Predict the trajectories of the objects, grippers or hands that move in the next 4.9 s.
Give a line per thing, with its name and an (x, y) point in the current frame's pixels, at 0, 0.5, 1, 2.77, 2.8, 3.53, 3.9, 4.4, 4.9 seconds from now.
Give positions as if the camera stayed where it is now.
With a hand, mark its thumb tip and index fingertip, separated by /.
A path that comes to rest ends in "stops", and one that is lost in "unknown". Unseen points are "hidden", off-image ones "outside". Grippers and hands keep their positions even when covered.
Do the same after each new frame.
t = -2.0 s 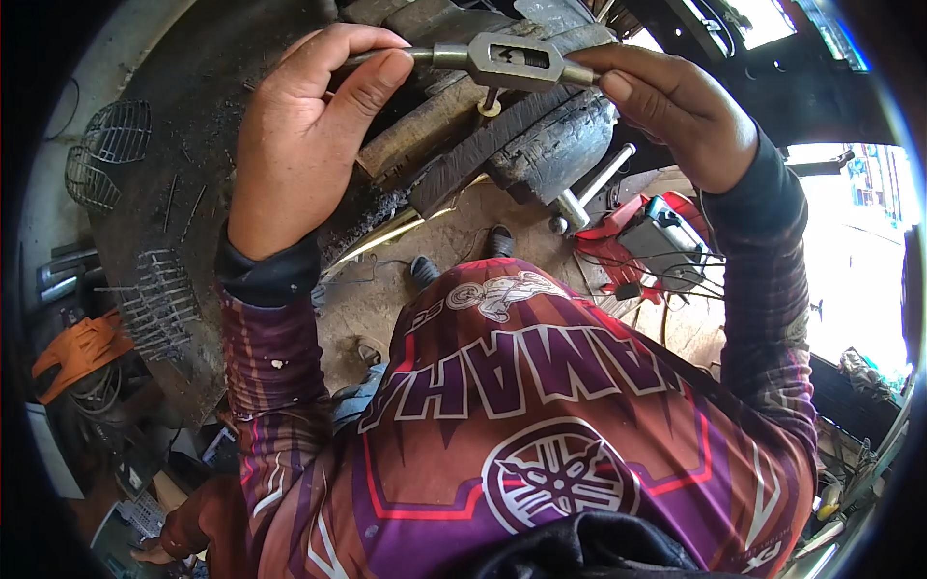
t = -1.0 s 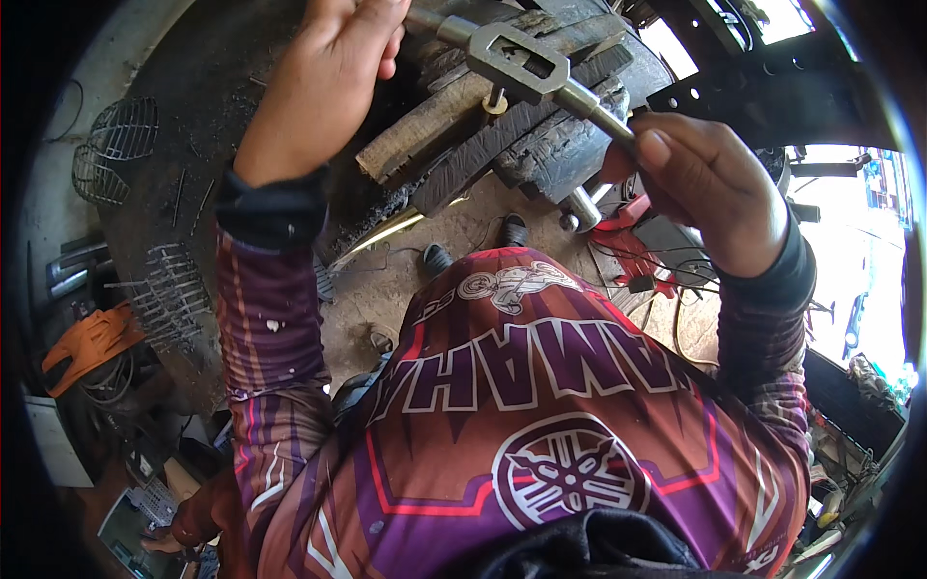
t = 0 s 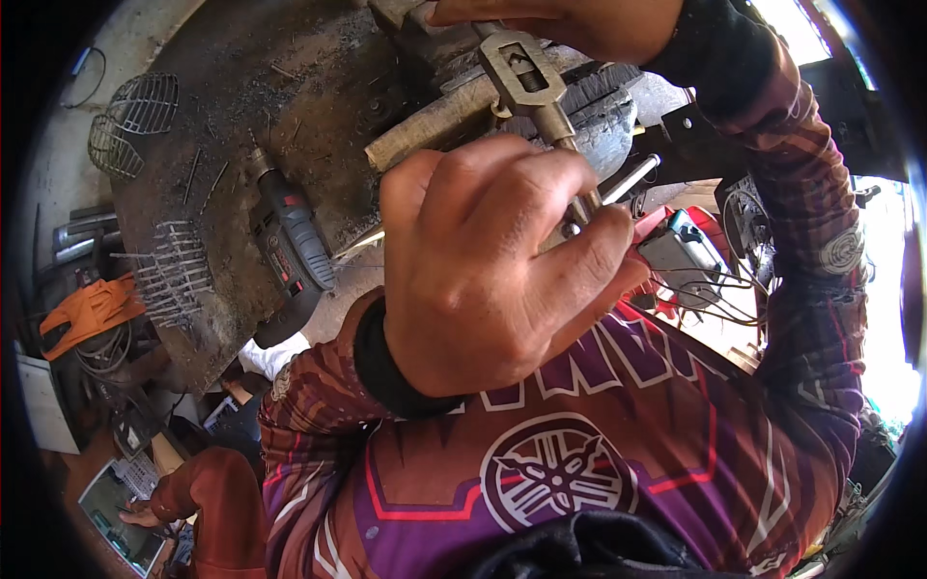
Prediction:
metal tap wrench: (521, 69) (504, 68) (492, 64) (482, 51) (483, 53) (492, 54) (500, 42) (490, 47) (500, 54)
left hand: (612, 277)/(611, 205) (437, 243)/(470, 208) (367, 172)/(380, 144) (420, 26)/(402, 29) (420, 26)/(409, 28) (479, 31)/(482, 26) (548, 121)/(523, 39) (592, 249)/(568, 216) (383, 183)/(377, 143)
right hand: (495, 25)/(438, 15) (536, 35)/(487, 10) (564, 65)/(513, 18) (582, 137)/(547, 116) (581, 144)/(544, 117) (566, 184)/(554, 181) (565, 6)/outside (469, 12)/outside (555, 56)/(547, 20)

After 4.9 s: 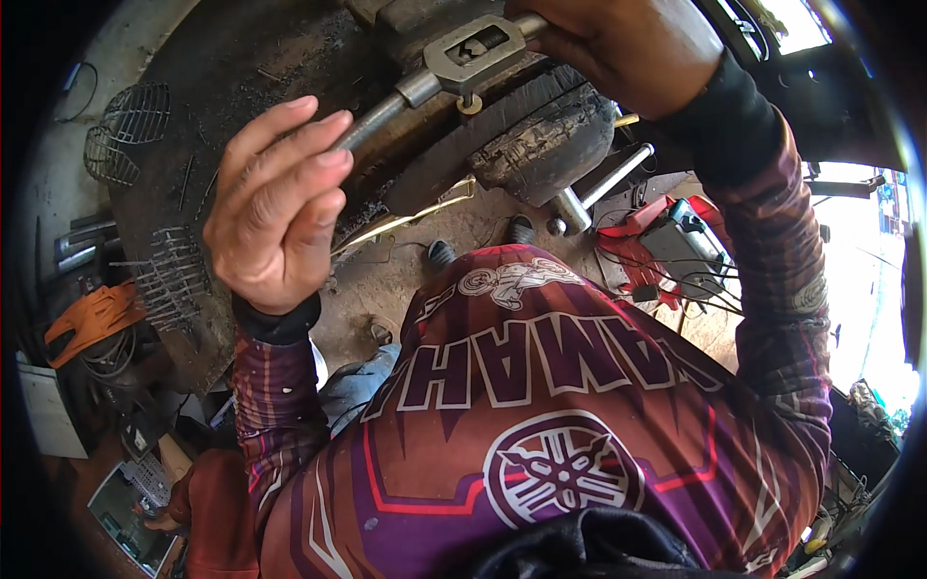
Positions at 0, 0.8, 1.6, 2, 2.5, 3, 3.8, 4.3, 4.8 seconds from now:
metal tap wrench: (475, 49) (489, 65) (480, 70) (461, 67) (459, 65) (457, 59) (455, 52) stops
left hand: (357, 193)/(349, 152) (397, 78)/(405, 35) (441, 9)/(453, 2) (650, 258)/(611, 196) (368, 228)/(389, 188) (328, 153)/(331, 121) (356, 32)/(324, 79) outside (587, 269)/(549, 226)
right hand: (542, 48)/(532, 10) (590, 105)/(599, 91) (559, 167)/(553, 195) (449, 4)/outside (529, 33)/outside (589, 17)/(583, 8) (626, 132)/(642, 149) (565, 142)/(587, 137) outside

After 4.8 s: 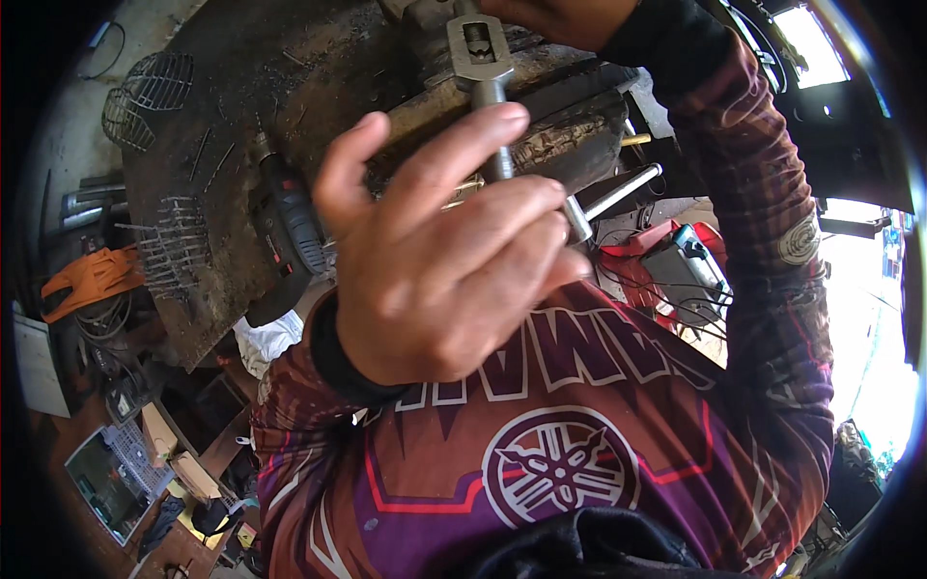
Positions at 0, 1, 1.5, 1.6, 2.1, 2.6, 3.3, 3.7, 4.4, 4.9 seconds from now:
metal tap wrench: (478, 46) (495, 66) (496, 63) (498, 65) (483, 64) (478, 54) (474, 62) (483, 51) (480, 44) (475, 46)
left hand: (582, 272)/(550, 227) outside/(365, 8) (645, 285)/(621, 238) (623, 248)/(606, 239) (376, 173)/(340, 143) (323, 46)/(328, 35) (320, 141)/(317, 132) (341, 33)/(342, 29) outside (529, 229)/(528, 179)
right hand: (501, 3)/outside (593, 233)/(614, 185) outside outside (589, 38)/(605, 16) (627, 132)/(636, 113) (616, 42)/(604, 21) (636, 146)/(646, 123) (573, 82)/(593, 55) outside

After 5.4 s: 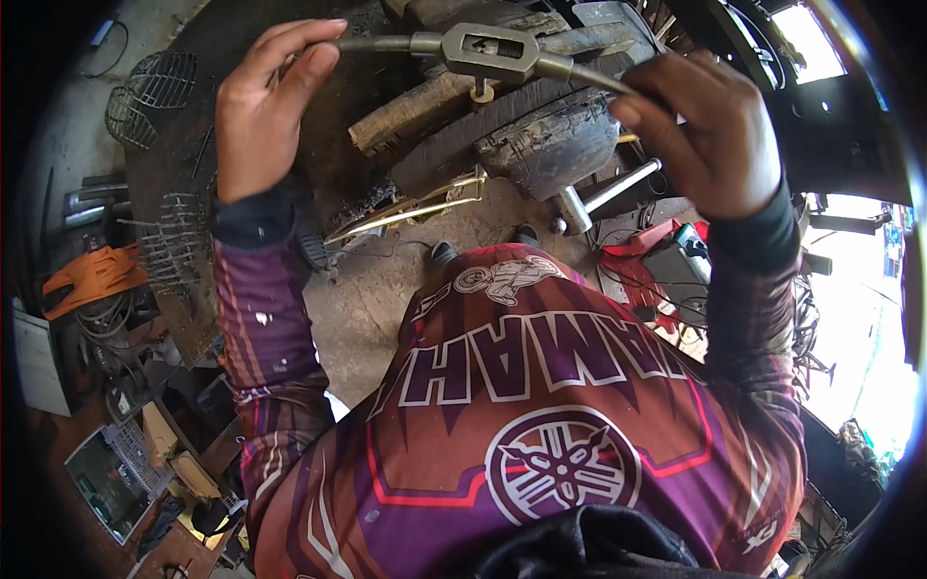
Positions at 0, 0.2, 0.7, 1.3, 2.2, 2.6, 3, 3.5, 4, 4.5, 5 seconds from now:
metal tap wrench: (491, 49) (487, 51) (491, 37) (486, 50) (482, 50) (473, 49) (469, 40) (494, 31) (492, 40) (487, 47) (482, 51)
left hand: (326, 48)/(325, 18) (326, 32)/(348, 14) (373, 163)/(347, 140) outside (546, 233)/(542, 188) (308, 100)/(305, 72) outside (620, 254)/(601, 165) (383, 188)/(381, 152) (320, 65)/(328, 42) outside
right hand: (605, 107)/(638, 92) (604, 128)/(631, 115) outside (577, 208)/(596, 149) outside (612, 67)/(616, 42) (531, 240)/(582, 170) outside (545, 21)/outside (621, 82)/(610, 58) (565, 192)/(614, 189)

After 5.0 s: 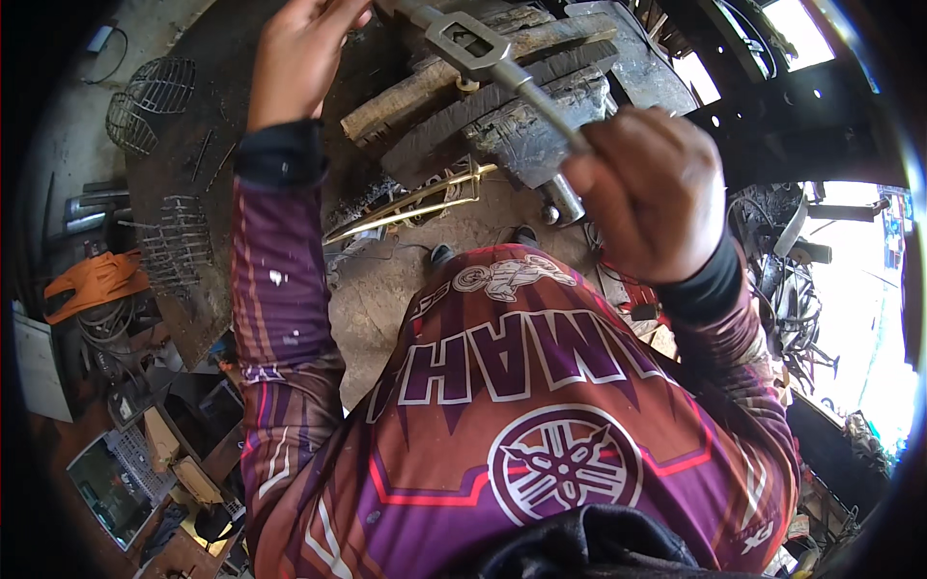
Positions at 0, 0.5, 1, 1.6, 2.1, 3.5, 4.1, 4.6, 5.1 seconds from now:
metal tap wrench: (468, 42) (449, 47) (457, 43) (494, 32) (512, 6) (454, 39) (460, 33) (514, 9) (507, 6)
left hand: outside (616, 224)/(594, 162) (352, 150)/(358, 116) (365, 134)/(323, 91) (433, 172)/(370, 124) (340, 148)/(291, 109) (512, 157)/(484, 75) (528, 141)/(484, 77) (529, 140)/(479, 79)
right hand: (551, 168)/(601, 167) outside (558, 13)/outside (647, 16)/outside (618, 2)/outside (597, 2)/outside (599, 3)/outside (610, 2)/outside outside

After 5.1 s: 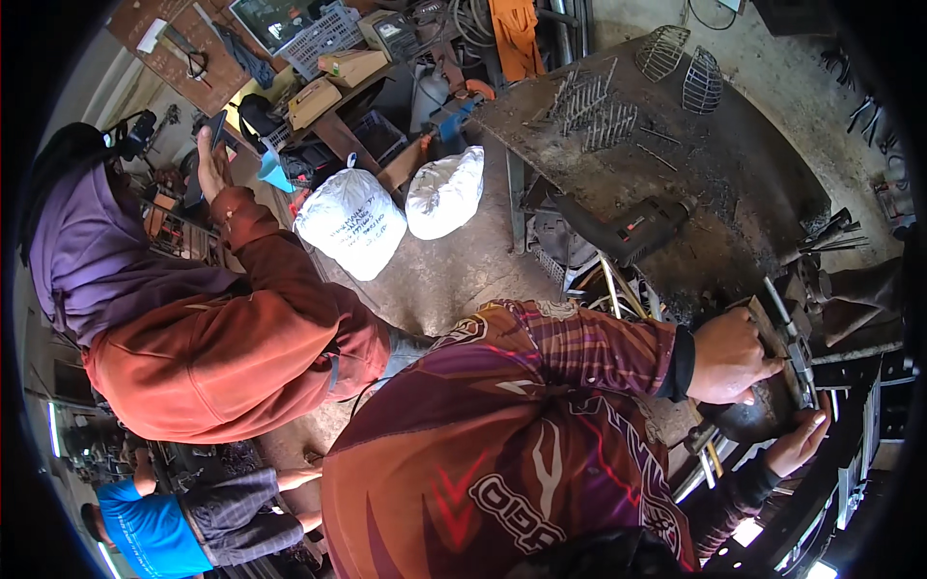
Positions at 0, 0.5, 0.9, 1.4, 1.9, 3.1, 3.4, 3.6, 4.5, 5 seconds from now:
metal tap wrench: (800, 365) (792, 334) (793, 344) (799, 342) (802, 349) (794, 355) (794, 352) (795, 352) (798, 345) (810, 352)
left hand: (739, 403)/(768, 364) (765, 288)/(769, 267) (770, 263)/(771, 262) (821, 297)/(818, 294) (755, 427)/(768, 407) (789, 249)/(787, 257) (826, 298)/(820, 306) (825, 321)/(825, 308) (798, 270)/(795, 271) (774, 404)/(795, 374)
right hand: (823, 413)/(824, 391) (819, 399)/(806, 391) (810, 410)/(797, 417) (759, 390)/(751, 414) (817, 327)/(822, 297) (793, 426)/(775, 438) (742, 402)/(734, 427) (806, 410)/(806, 407) (756, 409)/(759, 423) (824, 379)/(839, 363)

